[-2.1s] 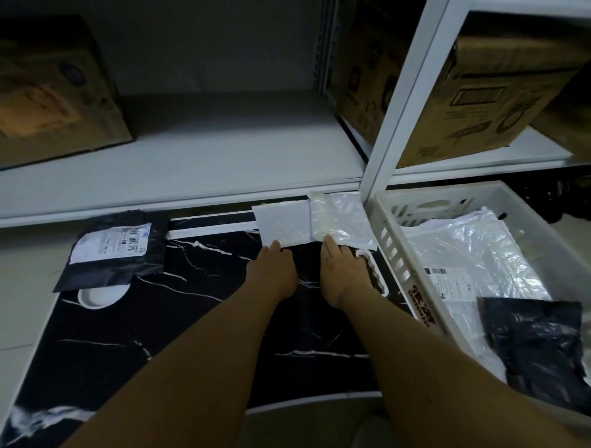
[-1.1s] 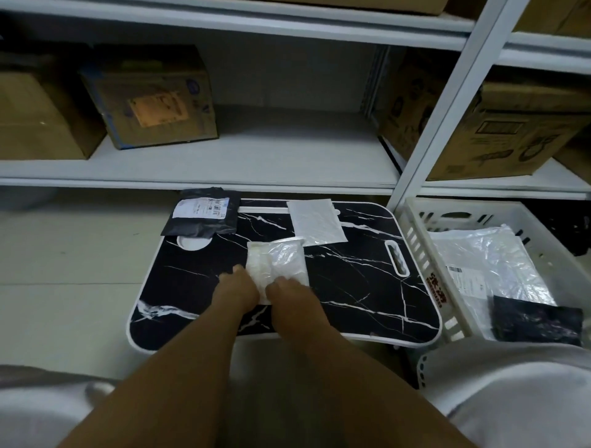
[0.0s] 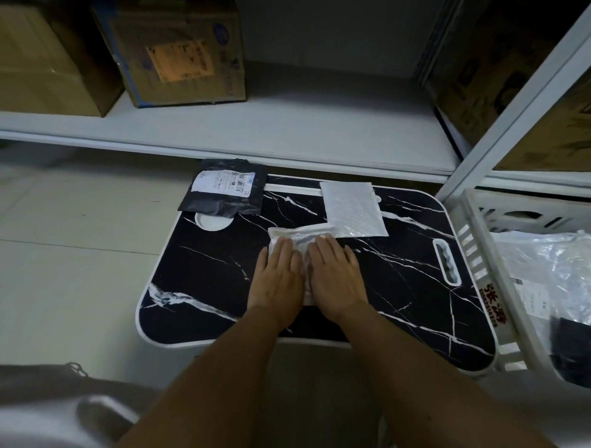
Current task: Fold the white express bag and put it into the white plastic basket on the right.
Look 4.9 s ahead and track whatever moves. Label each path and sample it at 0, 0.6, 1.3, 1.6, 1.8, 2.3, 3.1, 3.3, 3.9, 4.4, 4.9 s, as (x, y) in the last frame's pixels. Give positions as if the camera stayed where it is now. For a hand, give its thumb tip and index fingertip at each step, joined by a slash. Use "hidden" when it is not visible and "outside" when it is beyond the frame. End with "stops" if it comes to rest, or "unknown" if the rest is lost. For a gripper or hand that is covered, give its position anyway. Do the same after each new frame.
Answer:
glossy white express bag: (303, 260) (300, 260) (301, 260) (299, 261) (302, 258) (334, 242) outside outside (541, 342) (534, 322) (534, 316)
left hand: (301, 273)/(295, 246) (304, 270)/(304, 244) (298, 260)/(288, 229) (288, 259)/(261, 240) (281, 260)/(264, 254) (302, 252)/(295, 238) (550, 259)/(549, 239) (569, 283)/(569, 283) (522, 320)/(508, 318) (506, 325)/(517, 307) (524, 318)/(526, 304)
right hand: (309, 266)/(310, 247) (303, 261)/(302, 239) (302, 256)/(304, 230) (305, 258)/(330, 234) (315, 262)/(343, 252) (364, 251)/(358, 227) outside outside (553, 338)/(545, 332) (485, 325)/(516, 307) (481, 327)/(512, 311)

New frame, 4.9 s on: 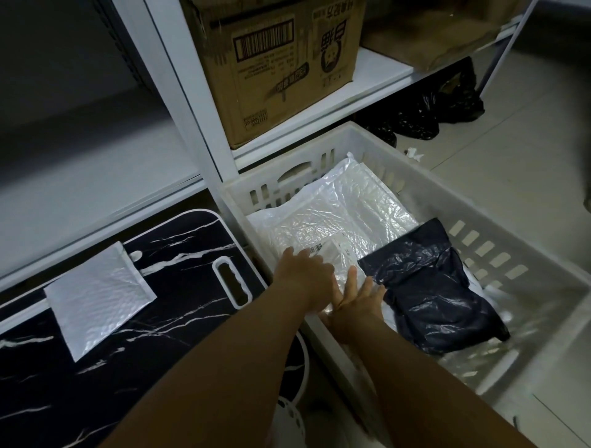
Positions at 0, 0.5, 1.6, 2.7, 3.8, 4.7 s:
glossy white express bag: (339, 271) (337, 286) stops
white padded express bag: (99, 299) (99, 299) (90, 301) (53, 406) (85, 382) (91, 383)
left hand: (327, 284)/(329, 264) (280, 278)/(278, 273) (80, 356)/(77, 346) outside/(50, 420) (71, 399)/(53, 355) (66, 388)/(36, 351)
right hand: (314, 308)/(333, 269) (330, 258)/(333, 253) (127, 331)/(124, 308) outside/(62, 416) (65, 387)/(62, 352) (72, 376)/(88, 325)

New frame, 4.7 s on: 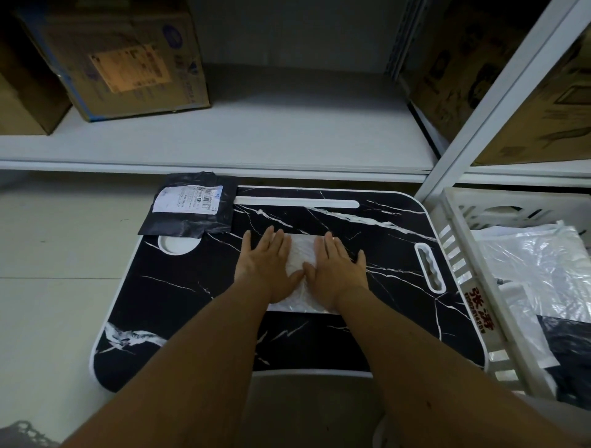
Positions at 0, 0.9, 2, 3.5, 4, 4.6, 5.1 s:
white padded express bag: (302, 272) (300, 281) (300, 285) (541, 252) (496, 247) (482, 249) (478, 249)
left hand: (304, 266)/(288, 230) (288, 301)/(284, 264) (273, 294)/(264, 283) (508, 254)/(510, 253) (488, 256)/(481, 250) (488, 260)/(474, 242) (490, 255)/(477, 246)
right hand: (305, 260)/(319, 233) (296, 294)/(305, 260) (326, 302)/(328, 289) (581, 264)/(567, 256) (516, 269)/(507, 260) (464, 289)/(466, 252) (462, 284)/(463, 255)

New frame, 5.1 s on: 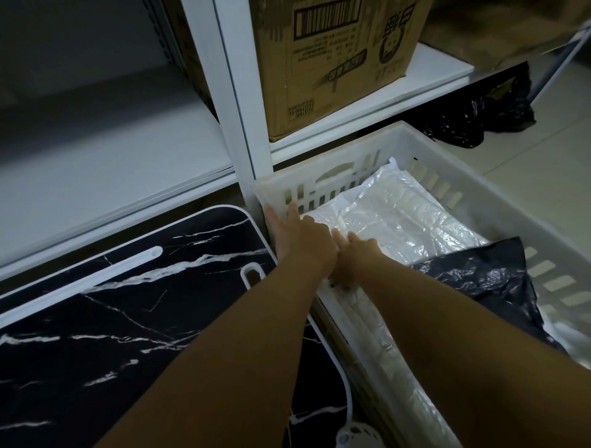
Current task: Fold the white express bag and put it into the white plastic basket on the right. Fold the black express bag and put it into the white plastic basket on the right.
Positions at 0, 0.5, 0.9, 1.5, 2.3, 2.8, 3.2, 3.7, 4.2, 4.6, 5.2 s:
white padded express bag: (323, 231) (333, 240) stops
black express bag with white label: outside outside outside outside outside outside (110, 424) outside (99, 424) (99, 431) (120, 407)
left hand: (329, 238)/(319, 229) (324, 257)/(321, 224) (256, 274)/(263, 256) outside/(5, 360) outside outside outside outside outside/(88, 447) outside/(70, 434) (109, 435)/(101, 381)
right hand: (331, 273)/(322, 238) (329, 250)/(324, 235) (283, 278)/(282, 269) (10, 439)/(50, 395) outside outside outside outside outside outside/(99, 408) outside/(107, 381)

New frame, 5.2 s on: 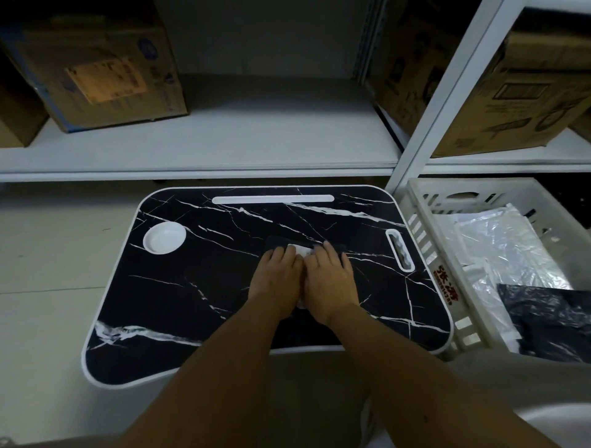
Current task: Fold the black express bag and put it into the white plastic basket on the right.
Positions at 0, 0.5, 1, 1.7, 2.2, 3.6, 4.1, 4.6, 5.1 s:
black express bag with white label: (303, 272) (300, 272) (302, 280) (300, 280) (302, 274) (297, 294) (350, 263) (553, 255) outside
left hand: (300, 281)/(300, 252) (301, 277)/(293, 245) (299, 301)/(297, 262) (291, 289)/(286, 281) (300, 279)/(296, 250) (272, 297)/(263, 298) (312, 263)/(310, 258) (502, 243)/(488, 217) (571, 357)/(572, 353)
right hand: (295, 284)/(305, 253) (297, 272)/(302, 247) (299, 287)/(301, 257) (302, 294)/(299, 282) (300, 277)/(302, 251) (331, 287)/(355, 281) (375, 249)/(371, 251) (554, 266)/(548, 261) outside

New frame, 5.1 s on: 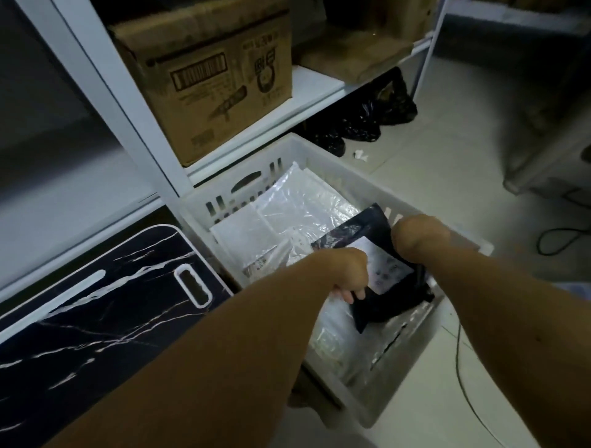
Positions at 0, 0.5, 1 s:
black express bag with white label: (380, 272) (377, 279) (369, 285)
left hand: (359, 291)/(358, 288) (339, 297)/(356, 266) (325, 308)/(338, 285)
right hand: (400, 242)/(401, 232) (345, 284)/(363, 251) (336, 296)/(359, 264)

